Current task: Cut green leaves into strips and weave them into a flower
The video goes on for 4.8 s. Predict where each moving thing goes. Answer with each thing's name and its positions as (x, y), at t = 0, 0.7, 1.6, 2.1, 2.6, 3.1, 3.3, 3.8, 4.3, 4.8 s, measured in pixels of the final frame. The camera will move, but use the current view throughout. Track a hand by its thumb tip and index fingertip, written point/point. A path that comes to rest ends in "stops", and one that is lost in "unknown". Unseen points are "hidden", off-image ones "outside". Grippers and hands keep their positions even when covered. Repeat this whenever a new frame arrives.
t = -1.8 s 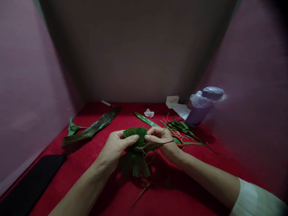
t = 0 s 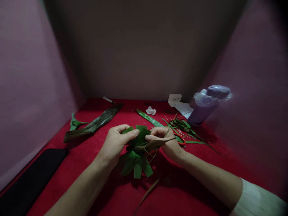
green woven leaf flower: (139, 149) (149, 127) (143, 123) (158, 136) (154, 134) (149, 141) (149, 140) (148, 143) stops
left hand: (141, 130)/(138, 136) (126, 119)/(127, 120) (120, 131)/(129, 133) (140, 141)/(150, 144) (136, 138)/(140, 136) (144, 141)/(146, 145) (142, 140)/(145, 142) (142, 139)/(145, 142) (142, 137)/(144, 141) (140, 137)/(142, 141)
right hand: (147, 136)/(151, 141) (166, 120)/(168, 123) (174, 103)/(166, 105) (158, 138)/(154, 124) (161, 136)/(154, 124) (156, 143)/(148, 131) (156, 143)/(149, 130) (153, 144)/(150, 134) (155, 138)/(155, 141) (155, 137)/(158, 141)

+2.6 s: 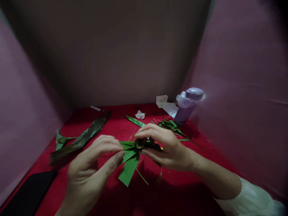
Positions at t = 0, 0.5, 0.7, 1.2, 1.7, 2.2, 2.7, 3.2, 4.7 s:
green woven leaf flower: (136, 150) (134, 156) (134, 155) (133, 158) (132, 158) (132, 158) (133, 157) (134, 161) (115, 140)
left hand: (119, 158)/(122, 156) (130, 156)/(131, 160) (128, 155)/(130, 158) (128, 154)/(130, 157) (127, 152)/(130, 156) (126, 152)/(128, 156) (127, 151)/(130, 153) (132, 157)/(135, 155) (106, 138)/(107, 127)
right hand: (144, 150)/(136, 140) (140, 157)/(131, 147) (140, 157)/(133, 146) (137, 159)/(134, 150) (139, 152)/(139, 155) (140, 150)/(142, 154) (139, 150)/(141, 151) (137, 152)/(137, 153) (138, 155)/(136, 151)

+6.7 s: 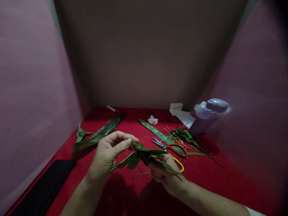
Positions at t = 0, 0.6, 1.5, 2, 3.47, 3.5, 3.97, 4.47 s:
green woven leaf flower: (140, 155) (140, 153) (141, 150) (141, 148) (144, 151) (144, 150) (118, 136) (133, 146)
left hand: (132, 140)/(133, 141) (131, 139)/(132, 140) (118, 129)/(124, 128) (125, 143)/(130, 132) (141, 144)/(143, 144) (141, 143)/(143, 144) (118, 130)/(117, 128) (131, 138)/(130, 137)
right hand: (149, 164)/(155, 165) (148, 163)/(153, 165) (148, 160)/(152, 162) (148, 154)/(149, 158) (147, 161)/(147, 161) (147, 161)/(146, 161) (159, 178)/(162, 201) (159, 145)/(155, 143)

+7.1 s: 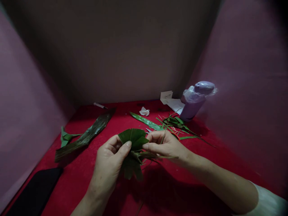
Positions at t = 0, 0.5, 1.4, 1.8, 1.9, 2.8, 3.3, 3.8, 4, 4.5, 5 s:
green woven leaf flower: (133, 151) (133, 155) (137, 159) (135, 159) (134, 159) (135, 155) (134, 154) stops
left hand: (133, 142)/(133, 137) (134, 142)/(136, 138) (135, 141)/(140, 139) (133, 140)/(138, 136) (132, 139)/(137, 135) (136, 143)/(138, 137) (137, 144)/(136, 139) (135, 145)/(134, 140) (136, 145)/(135, 139) (134, 144)/(135, 136) (140, 147)/(141, 138)
right hand: (143, 145)/(150, 149) (143, 147)/(152, 151) (143, 147)/(151, 152) (143, 147)/(152, 152) (143, 146)/(151, 151) (145, 142)/(155, 147) (145, 145)/(150, 151) (144, 149)/(145, 154) (145, 147)/(144, 154) (144, 146)/(145, 150) (143, 145)/(150, 151)

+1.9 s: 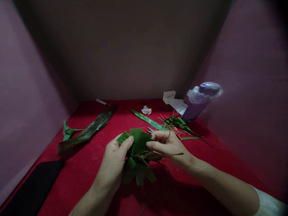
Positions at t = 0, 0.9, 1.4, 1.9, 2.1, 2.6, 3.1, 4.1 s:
green woven leaf flower: (137, 155) (137, 152) (137, 151) (136, 149) (137, 148) (137, 148) (137, 150) (133, 148)
left hand: (136, 136)/(140, 132) (140, 140)/(141, 134) (140, 141)/(139, 136) (139, 142)/(137, 136) (140, 142)/(139, 136) (138, 140)/(138, 133) (144, 143)/(144, 135) (137, 140)/(136, 134)
right hand: (146, 143)/(154, 149) (148, 139)/(157, 145) (148, 142)/(153, 148) (147, 146)/(147, 152) (148, 144)/(147, 151) (148, 143)/(148, 147) (146, 142)/(153, 148) (157, 130)/(156, 130)

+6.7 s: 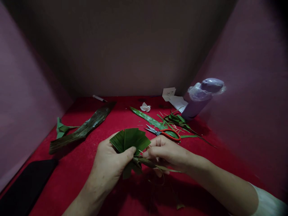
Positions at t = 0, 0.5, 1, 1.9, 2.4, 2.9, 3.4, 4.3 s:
left hand: (140, 147)/(137, 143) (137, 147)/(136, 143) (136, 146)/(136, 142) (135, 147)/(136, 146) (135, 141)/(136, 140) stops
right hand: (147, 156)/(152, 165) (147, 157)/(153, 167) (148, 157)/(151, 167) (145, 155)/(149, 165) (141, 150)/(149, 160) (140, 150)/(148, 154) (139, 150)/(147, 154) (143, 149)/(151, 155)

